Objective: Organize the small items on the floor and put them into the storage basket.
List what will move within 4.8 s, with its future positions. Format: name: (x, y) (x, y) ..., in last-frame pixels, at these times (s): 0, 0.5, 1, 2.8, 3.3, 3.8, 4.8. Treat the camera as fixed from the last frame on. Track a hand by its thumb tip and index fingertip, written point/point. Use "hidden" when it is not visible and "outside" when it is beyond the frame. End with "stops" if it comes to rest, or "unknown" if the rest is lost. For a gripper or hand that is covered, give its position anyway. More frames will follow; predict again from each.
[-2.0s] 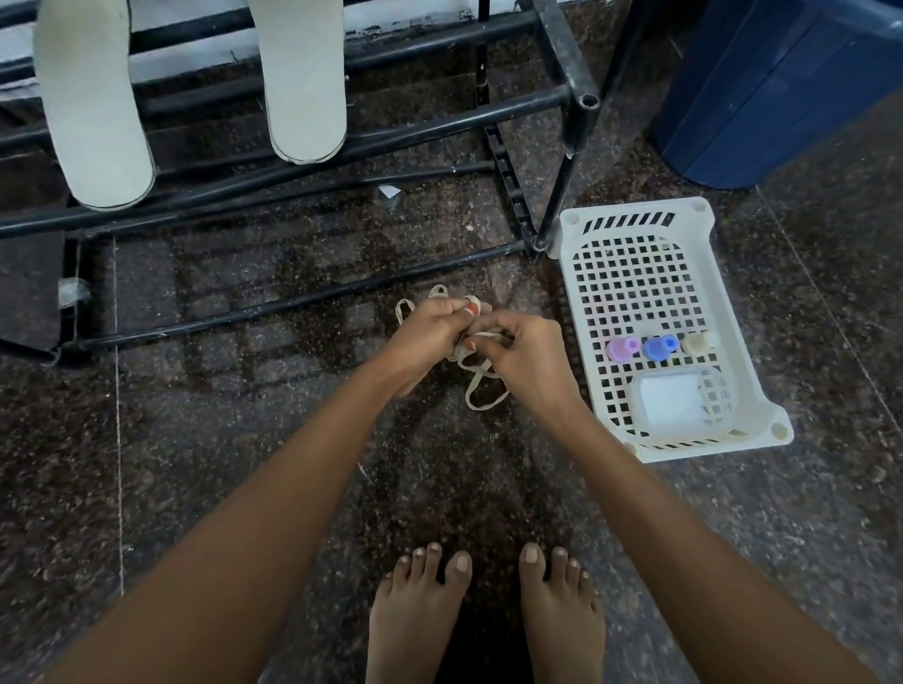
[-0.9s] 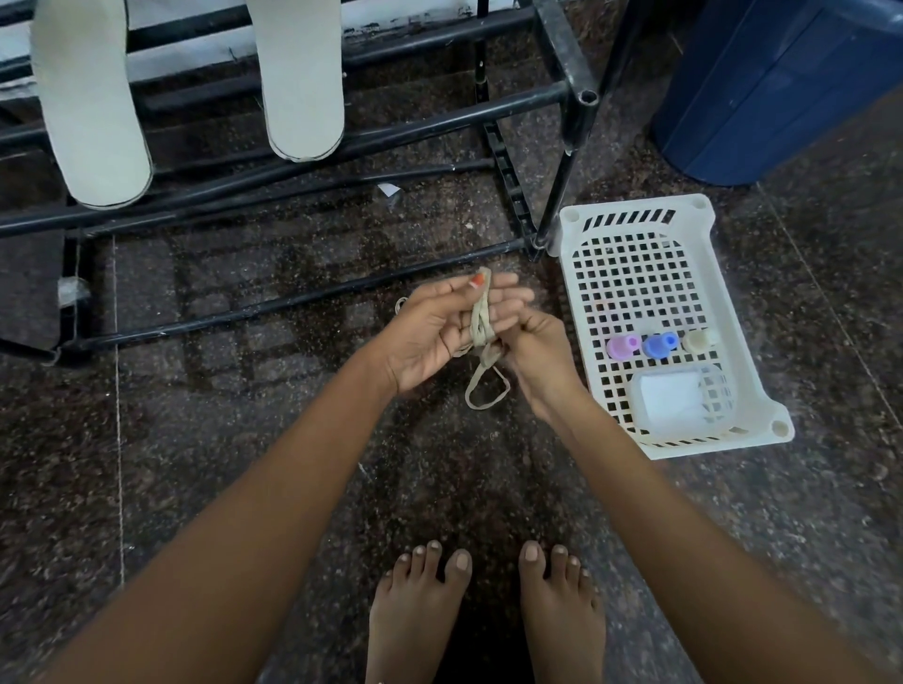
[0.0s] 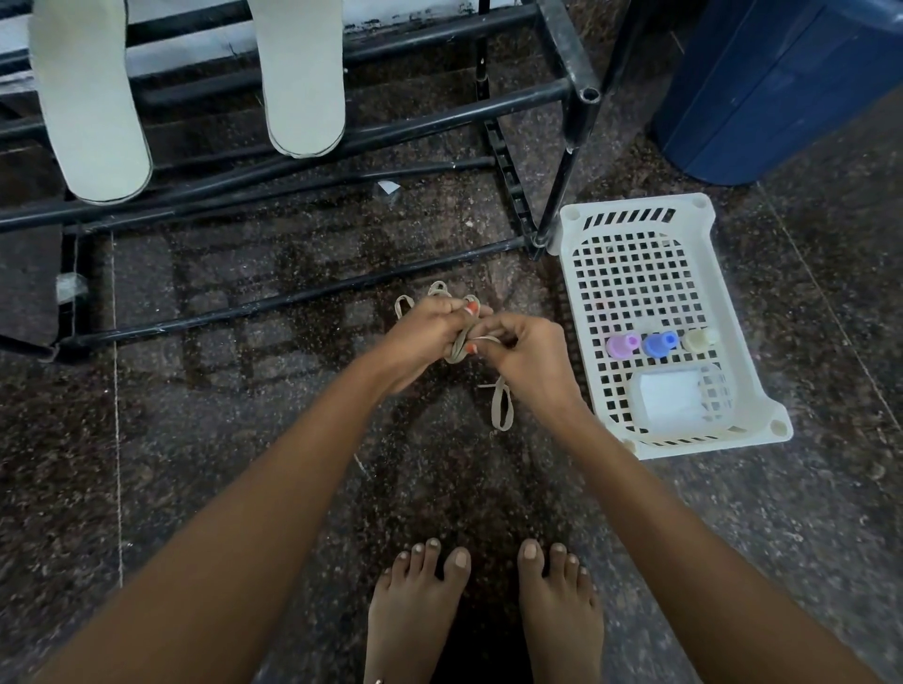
beige shoelace: (467, 343) (475, 353) (479, 345) (470, 345) (471, 357) (475, 352) (492, 342)
left hand: (432, 398)/(453, 408) (436, 494)/(455, 520) (489, 318)/(505, 321) unknown
right hand: (472, 342)/(466, 339) (493, 318)/(488, 315) (496, 318)/(486, 306) (482, 330)/(472, 321) (485, 339)/(477, 331) (483, 326)/(476, 312) (487, 317)/(488, 307)

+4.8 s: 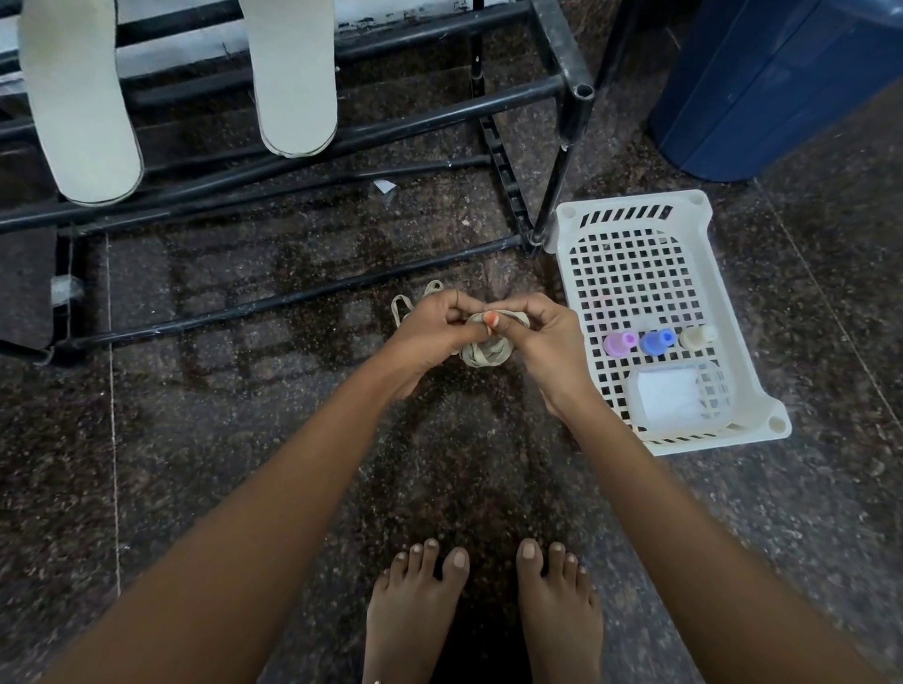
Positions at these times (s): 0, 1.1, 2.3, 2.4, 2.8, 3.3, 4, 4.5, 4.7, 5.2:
beige shoelace: (488, 341) (493, 341) (497, 320) (497, 319) (493, 322) (507, 327) (526, 317) (589, 306) (615, 290) (628, 269)
left hand: (491, 332)/(488, 318) (483, 332)/(497, 307) (498, 299)/(509, 316) (496, 298)/(506, 309) (497, 297)/(504, 302) (510, 304)/(519, 317) (526, 294)/(539, 298) (575, 308)/(562, 278) (588, 289)/(590, 275) (592, 266)/(598, 277)
right hand: (483, 316)/(484, 306) (501, 317)/(492, 311) (508, 319)/(505, 278) (509, 318)/(508, 279) (510, 321)/(496, 305) (532, 293)/(529, 288) (536, 299)/(534, 277) (593, 294)/(593, 285) (611, 273)/(612, 271) (609, 254)/(619, 243)

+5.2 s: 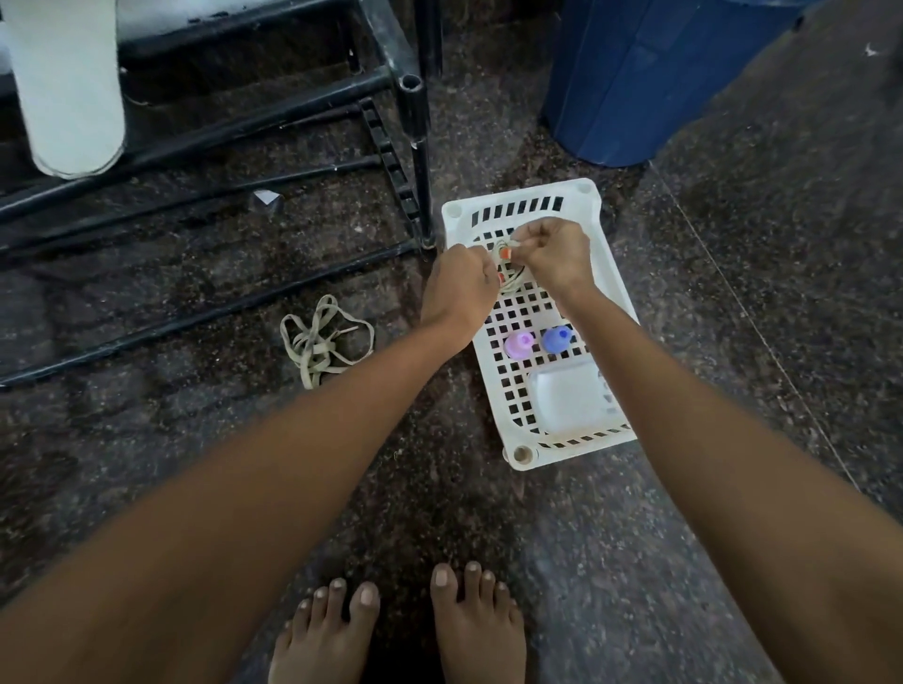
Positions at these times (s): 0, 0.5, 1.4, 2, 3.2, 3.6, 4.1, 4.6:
beige shoelace: (509, 269) (496, 272) (469, 273) stops
beige shoelace: (323, 340) (323, 340) (323, 340) (324, 342) (331, 330) (382, 331) (376, 337) (352, 336)
left hand: (484, 267)/(493, 277) (489, 275)/(492, 259) (410, 285)/(426, 269) (280, 337)/(295, 326) (357, 251)/(354, 247) (350, 259)/(356, 250) (375, 316)/(384, 315) (326, 264)/(350, 259)
right hand: (502, 252)/(511, 240) (487, 254)/(485, 244) (470, 242)/(456, 234) (353, 330)/(343, 327) (344, 254)/(353, 232) (378, 270)/(371, 255) (372, 270)/(354, 260) (355, 282)/(333, 256)

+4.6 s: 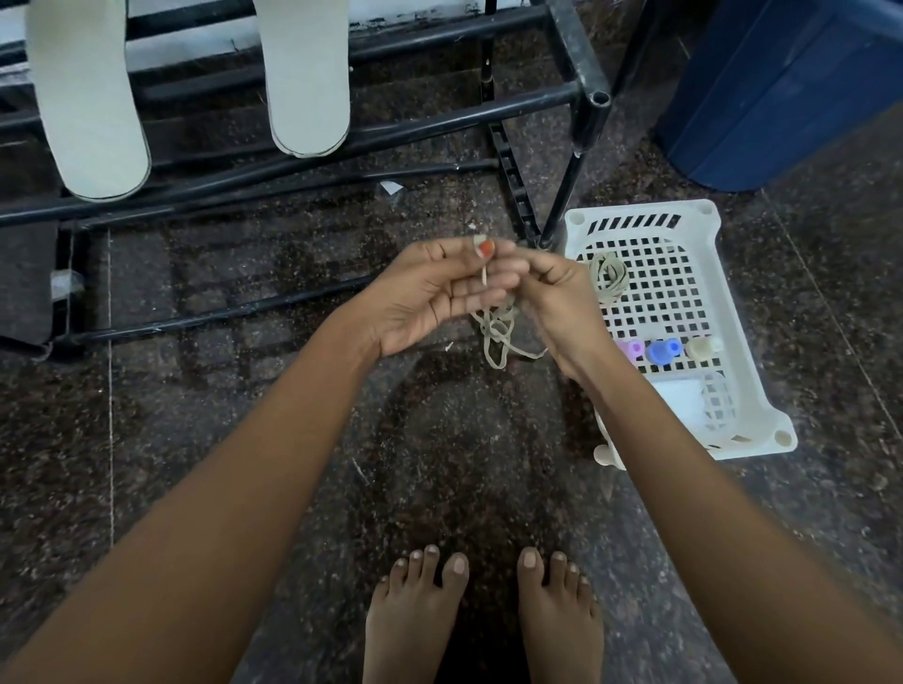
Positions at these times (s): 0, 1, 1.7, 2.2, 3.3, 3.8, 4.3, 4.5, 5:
beige shoelace: (495, 322) (501, 324) (495, 318) (469, 308) (485, 323) (467, 318) (483, 320) (485, 312) (478, 318)
left hand: (488, 254)/(513, 252) (480, 309)/(504, 316) (479, 254)/(499, 274) (480, 240)/(502, 262) (485, 266)/(509, 285) (468, 267)/(487, 248) (461, 290)/(465, 301) (483, 289)/(505, 303) (491, 284)/(517, 294)
right hand: (499, 273)/(486, 247) (499, 289)/(488, 280) (496, 291)/(491, 270) (465, 302)/(458, 283) (491, 285)/(476, 260) (463, 314)/(454, 304) (487, 301)/(478, 291) (496, 280)/(484, 273) (501, 291)/(485, 266)

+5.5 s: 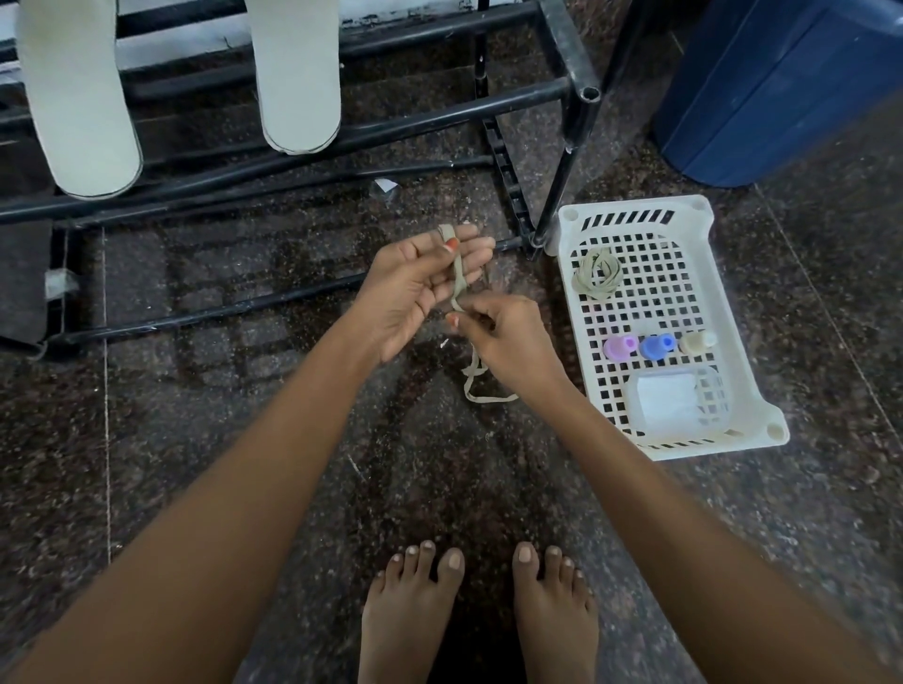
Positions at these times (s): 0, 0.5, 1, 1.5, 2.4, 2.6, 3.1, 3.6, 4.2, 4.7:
beige shoelace: (460, 303) (484, 321) (499, 304) (466, 287) (446, 298) (447, 303) (461, 302) (461, 316) stops
left hand: (456, 248)/(480, 235) (459, 288)/(458, 317) (473, 306)/(474, 325) (419, 289)/(425, 308) (447, 284)/(456, 298) (422, 262)/(434, 280) (460, 277)/(451, 304) (455, 297)/(457, 296) (459, 291)/(457, 294) (469, 297)/(465, 296)
right hand: (451, 316)/(450, 320) (476, 313)/(467, 304) (486, 301)/(482, 279) (521, 280)/(515, 276) (439, 332)/(431, 306) (448, 321)/(443, 306) (472, 307)/(456, 289) (464, 296)/(459, 291) (460, 302)/(456, 298) (470, 294)/(463, 297)

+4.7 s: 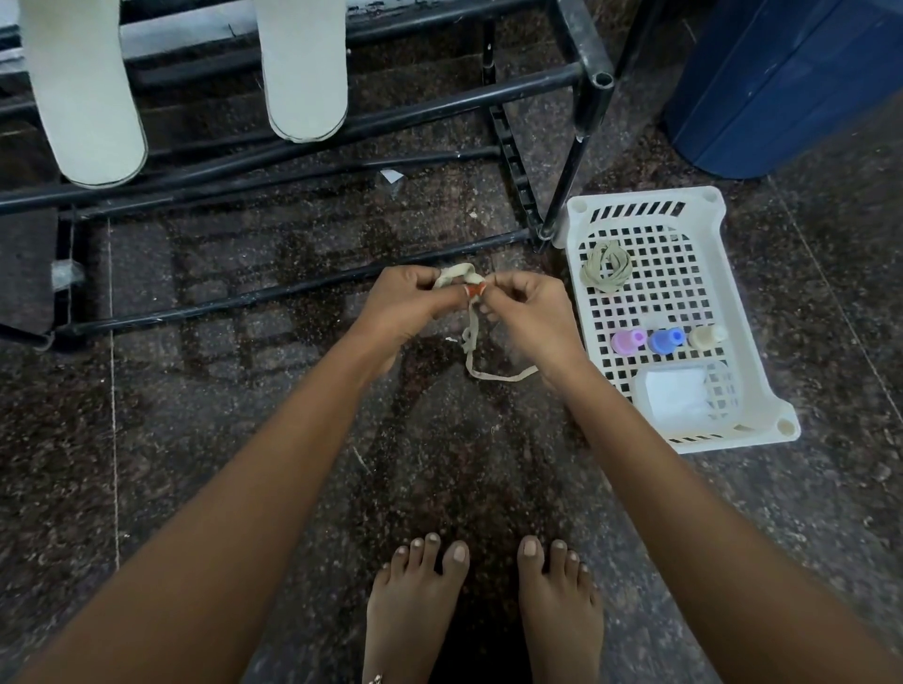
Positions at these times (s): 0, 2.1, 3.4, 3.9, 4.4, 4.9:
beige shoelace: (470, 303) (458, 301) (468, 292) (456, 302) (470, 310) (465, 323)
left hand: (477, 289)/(472, 288) (431, 306)/(421, 322) (413, 304)/(411, 319) (442, 306)/(444, 316) (443, 296)/(446, 315) (454, 268)/(469, 312)
right hand: (477, 286)/(470, 289) (510, 290)/(506, 284) (539, 285)/(528, 290) (478, 304)/(472, 290) (492, 303)/(481, 285) (474, 293)/(461, 281)

